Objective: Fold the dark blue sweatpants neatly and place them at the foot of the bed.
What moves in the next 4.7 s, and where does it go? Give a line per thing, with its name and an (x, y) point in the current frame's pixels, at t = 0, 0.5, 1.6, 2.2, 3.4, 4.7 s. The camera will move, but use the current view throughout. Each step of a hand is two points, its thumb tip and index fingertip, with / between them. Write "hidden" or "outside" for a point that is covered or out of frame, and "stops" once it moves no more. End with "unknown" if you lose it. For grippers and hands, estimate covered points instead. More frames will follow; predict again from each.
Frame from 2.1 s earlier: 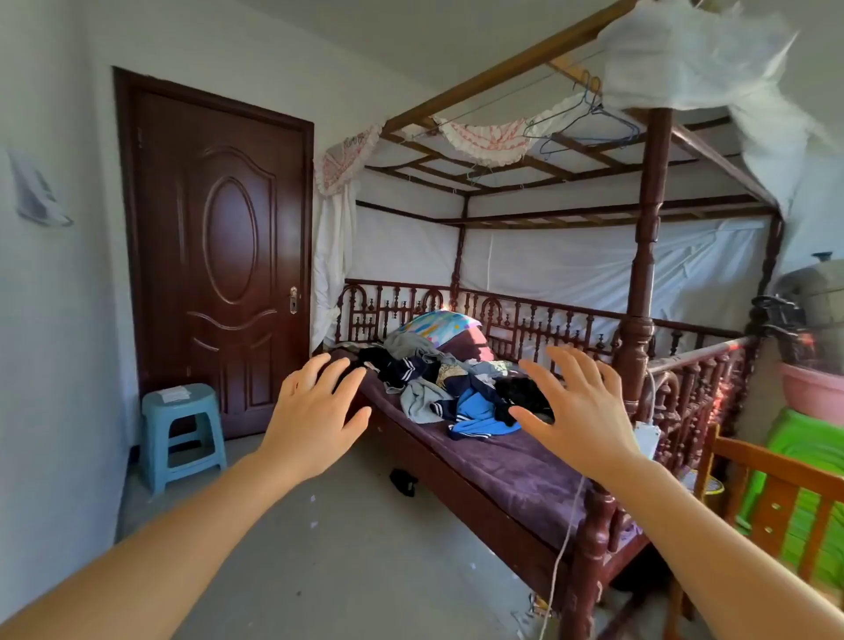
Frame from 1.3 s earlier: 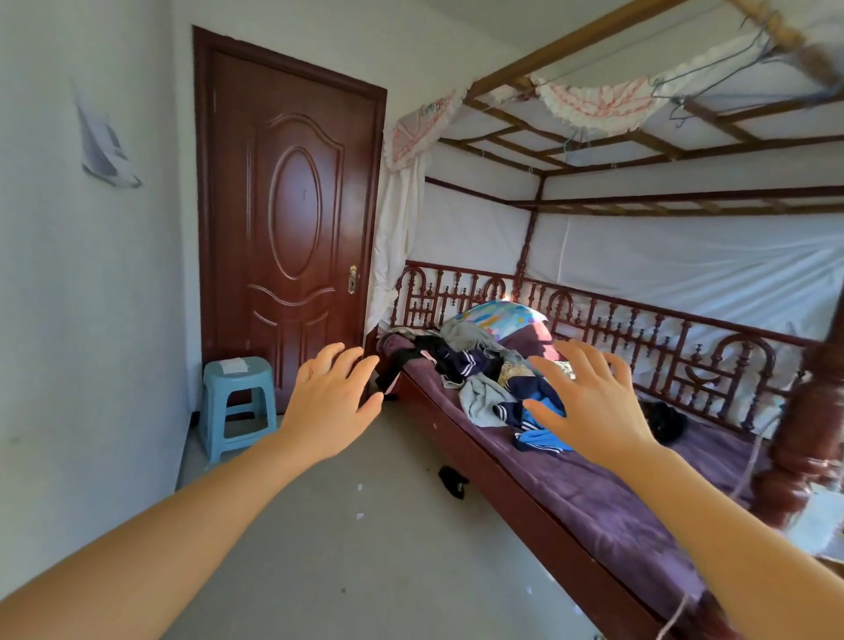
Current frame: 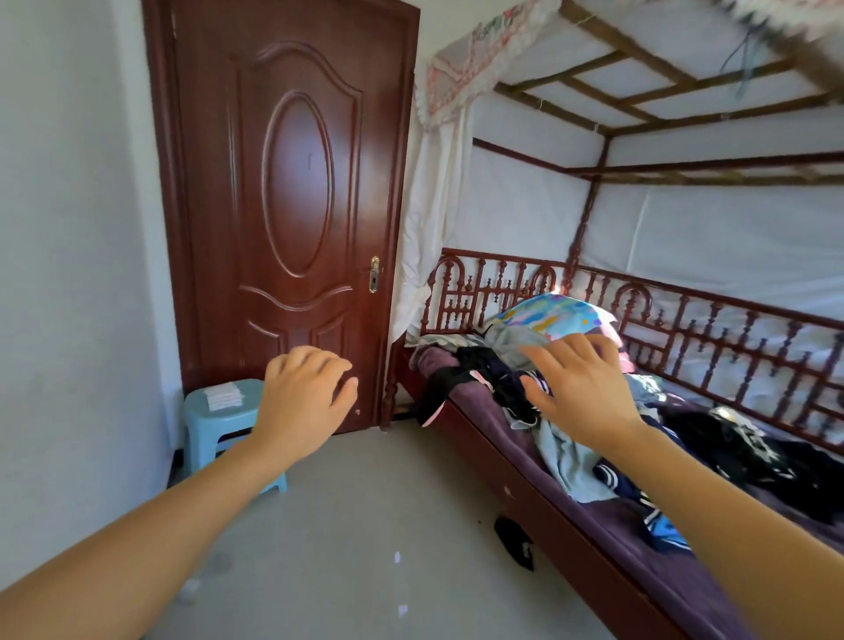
dark blue sweatpants with white side stripes: (530, 393) (530, 393) (530, 393) (530, 393) (530, 393) (528, 365)
left hand: (356, 379)/(344, 379) (346, 319)/(339, 298) (405, 278)/(408, 266) (447, 282)/(450, 274) (500, 364)/(501, 364) (513, 367)/(517, 363)
right hand: (529, 368)/(538, 353) (448, 328)/(449, 307) (453, 291)/(460, 278) (492, 294)/(499, 285) (520, 382)/(532, 380) (552, 358)/(551, 349)

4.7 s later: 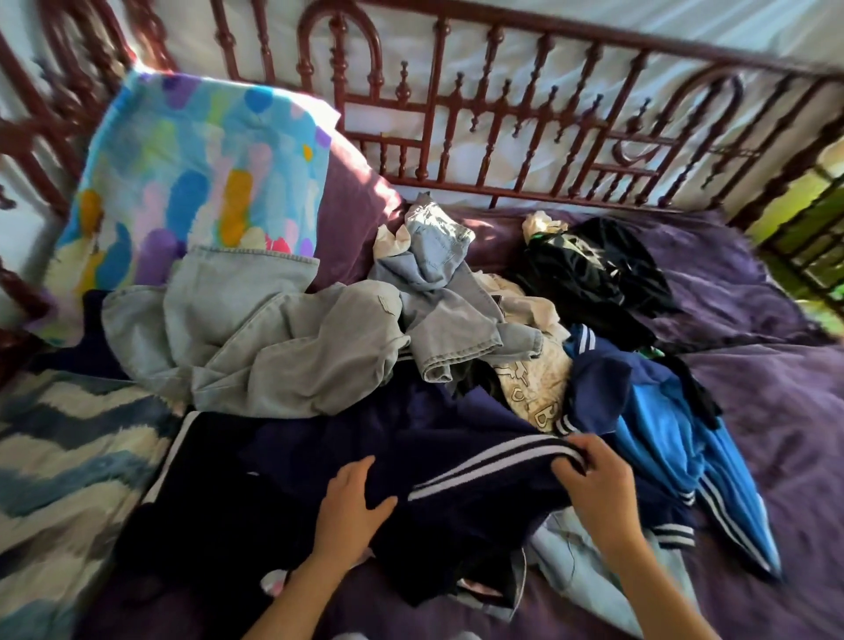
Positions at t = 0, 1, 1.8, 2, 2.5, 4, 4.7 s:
dark blue sweatpants with white side stripes: (429, 455) (434, 459) (428, 450) (425, 440) (398, 492) outside outside
left hand: (394, 490)/(370, 449) (368, 521)/(350, 485) (308, 489)/(291, 477) (299, 473)/(256, 476) (236, 521)/(195, 505) outside unknown
right hand: (554, 460)/(553, 447) (499, 484)/(494, 473) (392, 531)/(380, 498) (382, 534)/(376, 498) outside/(372, 607) (157, 595)/(80, 621) outside

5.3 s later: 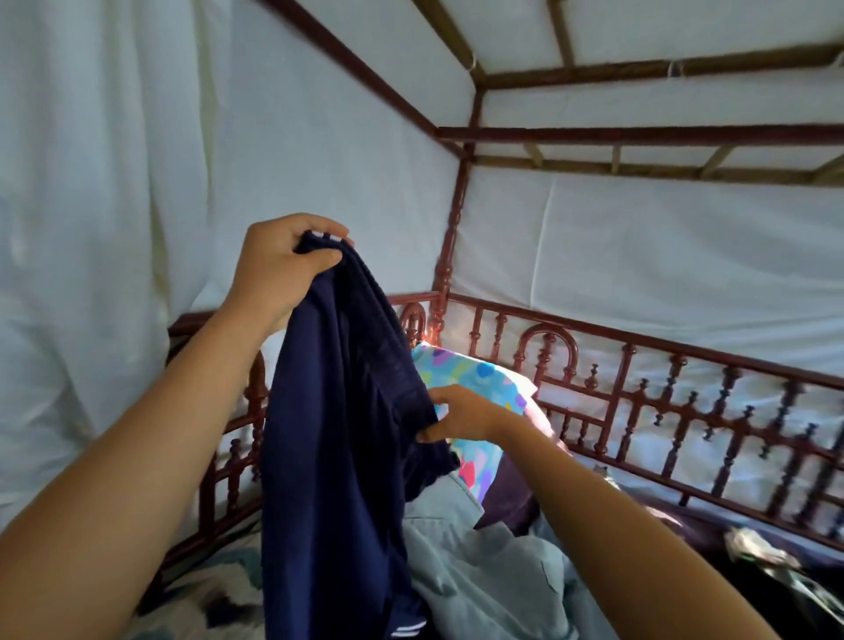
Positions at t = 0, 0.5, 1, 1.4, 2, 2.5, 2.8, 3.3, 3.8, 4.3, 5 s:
dark blue sweatpants with white side stripes: (340, 462) (354, 411) (530, 285) (594, 348) (438, 524) (390, 561) (388, 594) (417, 636) outside outside outside
left hand: (334, 257)/(349, 233) (292, 206)/(297, 177) (435, 10)/outside (496, 98)/(506, 53) (387, 366)/(390, 347) (328, 428)/(308, 406) outside/(383, 613) outside outside outside outside
right hand: (420, 437)/(405, 405) (496, 335)/(497, 338) outside outside (567, 385)/(557, 378) (446, 451)/(452, 416) outside outside outside outside outside

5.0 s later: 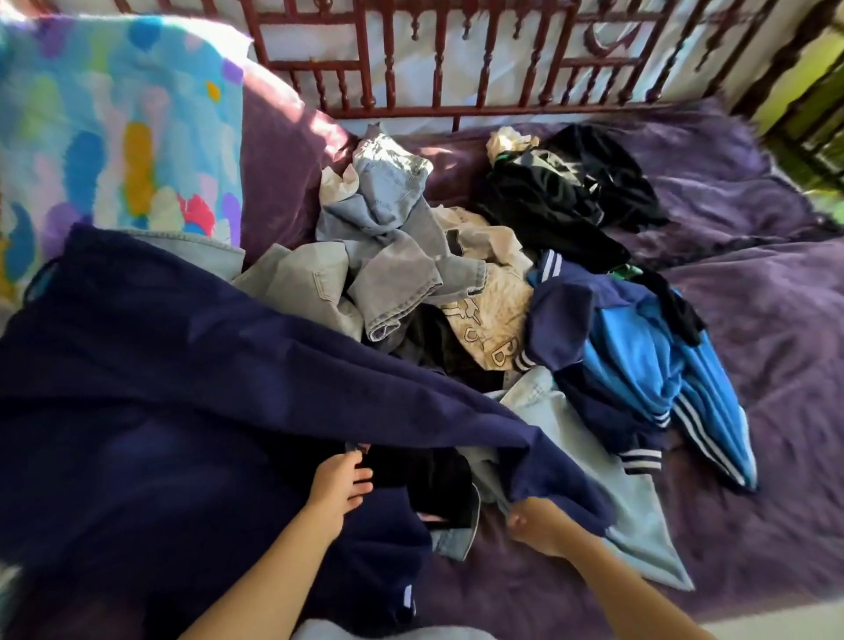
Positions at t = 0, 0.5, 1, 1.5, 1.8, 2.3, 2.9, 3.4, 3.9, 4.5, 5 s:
dark blue sweatpants with white side stripes: (251, 416) (285, 403) (314, 420) (308, 428) (311, 428) (259, 440) (211, 476) (264, 456) (297, 440) (298, 464) (299, 469)
left hand: (358, 451)/(365, 458) (402, 446)/(404, 400) (387, 500)/(385, 478) (413, 481)/(410, 446) (384, 486)/(371, 455) (245, 614)/(205, 620) (269, 560)/(266, 551) (304, 615)/(315, 611) (310, 581)/(273, 596) outside (286, 609)/outside
right hand: (513, 519)/(511, 521) (513, 468)/(537, 458) (548, 528)/(548, 523) (580, 483)/(579, 481) (631, 431)/(637, 413) (385, 581)/(387, 519) (443, 491)/(453, 504) (502, 558)/(517, 514) (554, 557)/(565, 545) (573, 559)/(605, 545) (481, 484)/(486, 445)

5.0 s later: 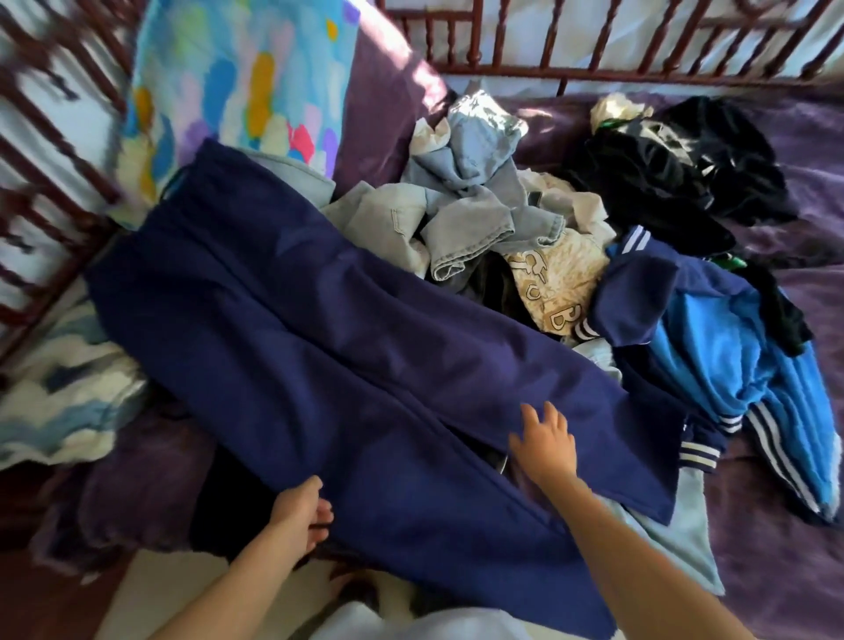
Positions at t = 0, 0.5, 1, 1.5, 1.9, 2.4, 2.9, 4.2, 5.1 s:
dark blue sweatpants with white side stripes: (350, 376) (369, 381) (369, 381) (360, 384) (342, 390) (356, 404) (360, 406) (340, 401) (344, 422)
left hand: (319, 484)/(329, 510) (247, 353)/(251, 355) (206, 247)/(208, 241) (241, 185)/(254, 157) (245, 187)/(271, 172) (63, 338)/(89, 311) (148, 390)/(187, 353) (287, 529)/(314, 484) (400, 530)/(414, 521)
right hand: (513, 429)/(527, 397) (406, 328)/(418, 298) (336, 277)/(356, 253) (360, 269)/(378, 243) (339, 285)/(335, 273) (216, 431)/(213, 417) (317, 447)/(314, 419) (448, 601)/(452, 565) outside/(546, 615)

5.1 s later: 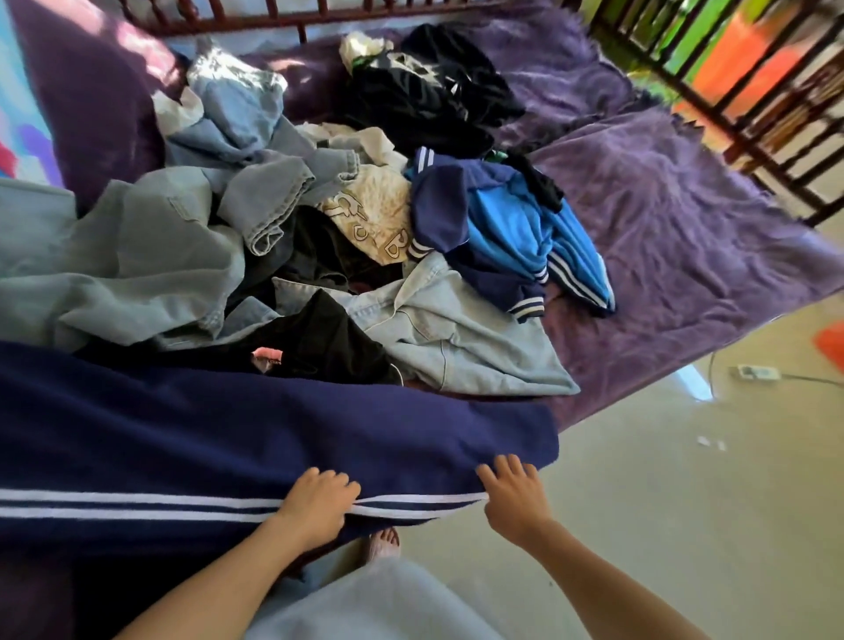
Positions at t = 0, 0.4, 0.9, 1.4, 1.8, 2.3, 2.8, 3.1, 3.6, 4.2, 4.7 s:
dark blue sweatpants with white side stripes: (237, 455) (240, 456) (256, 434) (126, 440) (15, 475) (4, 417) (46, 430) (32, 437) (15, 450) (19, 431) outside
left hand: (338, 499)/(348, 485) (342, 493)/(333, 501) (358, 466)/(356, 470) (286, 448)/(296, 430) outside/(62, 323) outside (28, 425)/(5, 401) outside/(9, 456) outside outside outside
right hand: (490, 524)/(484, 482) (504, 458)/(504, 465) (538, 376)/(570, 363) (337, 340)/(366, 286) (27, 339)/(33, 264) outside (257, 410)/(265, 393) (284, 401)/(290, 387) (239, 404)/(260, 355) (246, 395)/(257, 362) (111, 451)/(112, 407)

